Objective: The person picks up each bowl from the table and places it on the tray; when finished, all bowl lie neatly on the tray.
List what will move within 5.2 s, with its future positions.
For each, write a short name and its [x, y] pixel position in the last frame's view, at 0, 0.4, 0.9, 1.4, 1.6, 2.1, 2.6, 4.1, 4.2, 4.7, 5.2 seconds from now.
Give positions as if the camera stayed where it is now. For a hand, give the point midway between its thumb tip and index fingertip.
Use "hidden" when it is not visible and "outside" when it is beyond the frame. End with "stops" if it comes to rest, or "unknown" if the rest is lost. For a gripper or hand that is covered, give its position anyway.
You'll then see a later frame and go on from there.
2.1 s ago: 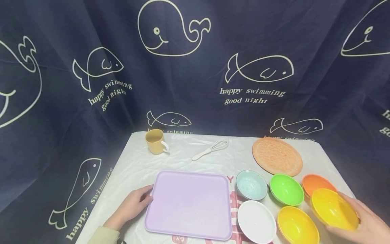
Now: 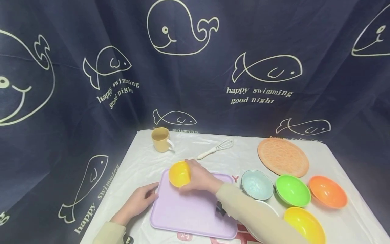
yellow bowl: [180, 174] [175, 173] stops
orange bowl: [328, 192] [328, 192] [328, 192] [328, 192] [328, 192] [328, 192] [328, 192] [329, 190] [330, 189] [317, 176] [275, 168]
right hand: [186, 175] [180, 174] [176, 172] [204, 163] [227, 160] [288, 167] [332, 184] [336, 191] [337, 189] [323, 177] [279, 169]

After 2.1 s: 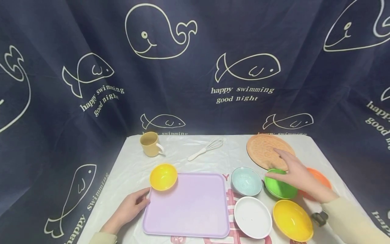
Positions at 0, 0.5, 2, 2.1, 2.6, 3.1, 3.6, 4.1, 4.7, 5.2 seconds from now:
orange bowl: [314, 184] [314, 184] [314, 180] [315, 179] [302, 168] [262, 162] [216, 175] [184, 204] [164, 213] [156, 215]
right hand: [274, 161] [317, 174] [321, 180] [322, 179] [307, 168] [265, 163] [219, 176] [187, 205] [165, 213] [158, 215]

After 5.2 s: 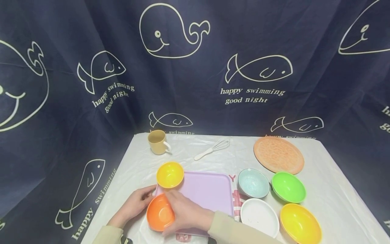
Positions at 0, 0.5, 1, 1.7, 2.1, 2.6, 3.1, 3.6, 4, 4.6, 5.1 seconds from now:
yellow bowl: [300, 224] [300, 224] [300, 224] [300, 224] [300, 224] [300, 224] [300, 224] [299, 223] [303, 218] [256, 184] [211, 177]
right hand: [164, 212] [160, 218] [158, 218] [215, 202] [269, 206] [302, 224] [302, 224] [302, 225] [304, 216] [259, 184] [216, 177]

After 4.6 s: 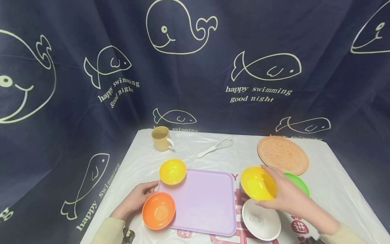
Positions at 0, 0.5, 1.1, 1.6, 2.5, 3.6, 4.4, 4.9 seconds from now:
yellow bowl: [259, 184] [213, 175] [202, 175] stops
right hand: [262, 184] [218, 176] [206, 176] [203, 175] [221, 172] [305, 188] [295, 187] [296, 188]

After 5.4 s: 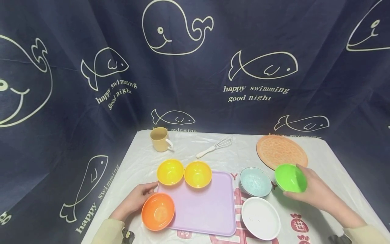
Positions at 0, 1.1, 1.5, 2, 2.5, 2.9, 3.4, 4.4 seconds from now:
green bowl: [291, 179] [216, 196] [200, 208] [192, 213] stops
right hand: [295, 180] [218, 198] [202, 209] [193, 213] [192, 213] [208, 211] [253, 210] [261, 220]

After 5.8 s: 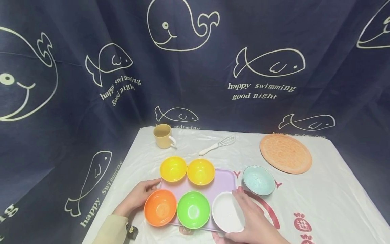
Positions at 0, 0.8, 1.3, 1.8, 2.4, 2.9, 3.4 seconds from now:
light blue bowl: [259, 180] [259, 180] [259, 180] [259, 180] [258, 179] [255, 177] [236, 172]
right hand: [232, 213] [231, 215] [250, 200] [270, 184] [261, 180] [259, 178] [241, 173]

